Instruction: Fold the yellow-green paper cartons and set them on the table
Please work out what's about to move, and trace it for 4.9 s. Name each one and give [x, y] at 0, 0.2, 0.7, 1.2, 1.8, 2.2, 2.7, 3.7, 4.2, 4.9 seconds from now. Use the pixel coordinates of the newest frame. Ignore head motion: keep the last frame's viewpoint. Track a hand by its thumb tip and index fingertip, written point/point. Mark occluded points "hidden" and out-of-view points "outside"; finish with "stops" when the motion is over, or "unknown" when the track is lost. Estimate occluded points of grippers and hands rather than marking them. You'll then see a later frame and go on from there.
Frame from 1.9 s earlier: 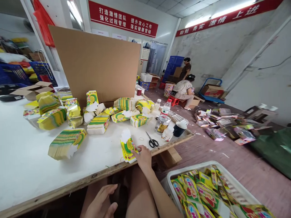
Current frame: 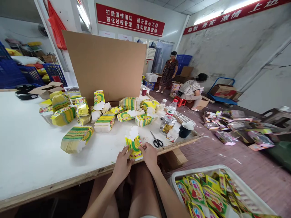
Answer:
yellow-green paper carton: [136, 144] [141, 145] [132, 180] [132, 178] [136, 197] [135, 202] [135, 199] hidden hidden hidden
left hand: [133, 158]/[133, 148] [134, 158]/[134, 149] [130, 177]/[136, 168] [131, 177]/[129, 164] [131, 204]/[133, 177] [132, 197]/[135, 178] [133, 196]/[134, 175] [133, 194]/[134, 178] [133, 196]/[134, 183] [127, 194]/[128, 182]
right hand: [140, 145]/[141, 148] [145, 146]/[143, 148] [136, 178]/[134, 177] [136, 181]/[137, 182] [141, 184]/[139, 188] [141, 189]/[137, 177] [141, 190]/[139, 176] [198, 211]/[196, 196] [221, 200]/[221, 192] [144, 145]/[146, 146]

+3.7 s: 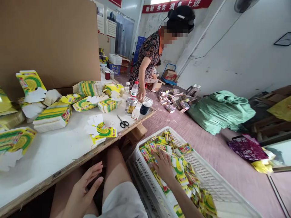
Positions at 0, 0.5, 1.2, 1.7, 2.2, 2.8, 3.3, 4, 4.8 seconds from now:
yellow-green paper carton: [105, 131] [105, 131] [104, 134] [92, 174] [90, 177] [94, 176] [96, 174] [98, 187] [100, 187]
left hand: [101, 177]/[101, 164] [100, 180]/[101, 168] [92, 183]/[94, 170] [84, 169]/[93, 156] [88, 175]/[94, 159] [89, 174]/[93, 161] [94, 173]/[88, 159] [98, 179]/[99, 162] [102, 179]/[101, 164]
right hand: [153, 161]/[152, 152] [165, 148]/[165, 143] [108, 130]/[112, 130] [101, 170]/[101, 175] [93, 177]/[93, 172] [97, 176]/[99, 181] [101, 172]/[103, 167] [110, 162]/[106, 157] [106, 169]/[105, 163]

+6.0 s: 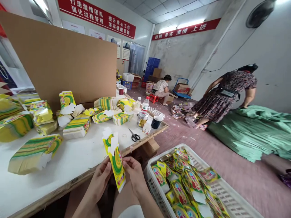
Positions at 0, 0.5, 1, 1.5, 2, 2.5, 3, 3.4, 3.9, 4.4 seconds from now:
yellow-green paper carton: [117, 166] [112, 176] [105, 195] [101, 188] [108, 187] [107, 201] [108, 198] [122, 186] hidden hidden
yellow-green paper carton: hidden hidden [107, 142] [107, 142] [107, 142] [107, 142] [107, 142] [107, 142] [107, 143] [99, 172]
left hand: [111, 161]/[116, 153] [111, 171]/[114, 161] [106, 175]/[113, 175] [106, 175]/[113, 170] [107, 186]/[103, 166] [108, 195]/[109, 171] [110, 191]/[111, 173] [115, 188]/[114, 168] [111, 189]/[112, 176] [92, 176]/[97, 165]
right hand: [123, 159]/[122, 160] [115, 175]/[116, 170] [113, 185]/[113, 170] [113, 182]/[120, 160] [117, 181]/[117, 166] [120, 178]/[117, 167] [115, 185]/[114, 173] [132, 170]/[131, 166] [115, 147]/[118, 144] [110, 160]/[111, 160]

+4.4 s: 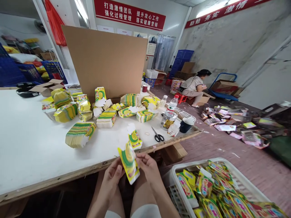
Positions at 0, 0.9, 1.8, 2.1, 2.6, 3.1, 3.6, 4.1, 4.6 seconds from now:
yellow-green paper carton: [130, 163] [131, 178] [135, 186] [136, 187] [140, 185] hidden hidden hidden hidden
yellow-green paper carton: [135, 139] [135, 139] [135, 139] [135, 139] [135, 139] [135, 139] [137, 138] [129, 175] [135, 178]
left hand: [121, 165]/[124, 156] [129, 176]/[126, 161] [134, 181]/[133, 165] [138, 181]/[136, 166] [142, 182]/[138, 167] [141, 179]/[139, 163] [120, 168]/[120, 159] [126, 171]/[129, 163] [131, 178]/[128, 161]
right hand: [137, 155]/[136, 155] [137, 172]/[137, 159] [136, 175]/[136, 164] [139, 178]/[139, 165] [140, 176]/[139, 164] [152, 148]/[154, 145] [139, 139]/[141, 140] [132, 175]/[132, 173] unknown

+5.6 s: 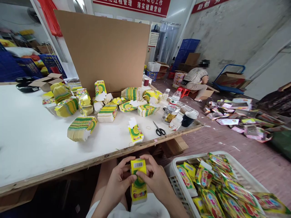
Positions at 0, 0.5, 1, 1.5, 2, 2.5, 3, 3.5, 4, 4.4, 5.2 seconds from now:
yellow-green paper carton: [139, 180] [140, 180] [141, 180] [204, 173] hidden hidden hidden hidden hidden hidden hidden
yellow-green paper carton: [135, 132] [135, 132] [135, 132] [135, 132] [135, 132] [138, 131] [133, 172] [140, 173] [148, 196] [146, 189] [148, 189]
left hand: [139, 176]/[137, 159] [142, 177]/[140, 160] [142, 176]/[141, 162] [138, 170]/[137, 156] [132, 169]/[132, 161] [122, 161]/[121, 154] [129, 167]/[131, 157] [136, 168]/[130, 153] [145, 187]/[145, 164] [145, 180]/[146, 168] [150, 182]/[150, 167]
right hand: [140, 171]/[140, 159] [142, 172]/[142, 161] [143, 167]/[145, 165] [189, 165]/[190, 164] [145, 138]/[148, 135] [140, 130]/[141, 130] [137, 170]/[138, 166] [142, 174]/[144, 160] [152, 174]/[150, 179] [163, 173]/[158, 163] [152, 180]/[152, 170]

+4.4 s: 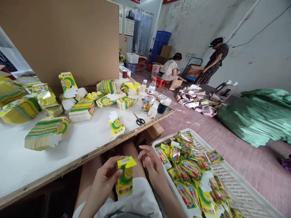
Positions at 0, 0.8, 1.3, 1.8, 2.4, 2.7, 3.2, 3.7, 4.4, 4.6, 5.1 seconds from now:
yellow-green paper carton: [125, 177] [127, 177] [126, 176] [128, 176] [204, 147] hidden hidden hidden hidden hidden hidden
yellow-green paper carton: [117, 125] [117, 125] [117, 125] [117, 125] [117, 125] [117, 125] [117, 125] [114, 155] [117, 160] [119, 159] [122, 175]
left hand: [123, 170]/[125, 158] [128, 170]/[129, 156] [127, 168]/[127, 155] [127, 168]/[126, 157] [127, 163]/[125, 149] [124, 162]/[123, 151] [114, 162]/[113, 152] [110, 155]/[115, 147] [115, 155]/[117, 151] [117, 156]/[112, 147] [121, 168]/[121, 153]
right hand: [139, 158]/[135, 151] [132, 167]/[131, 158] [129, 167]/[129, 157] [131, 159]/[130, 158] [198, 141]/[200, 141] [160, 138]/[161, 138] [119, 128]/[122, 127] [122, 154]/[120, 152] [121, 157]/[122, 155] [123, 155]/[124, 152] [129, 160]/[127, 165]

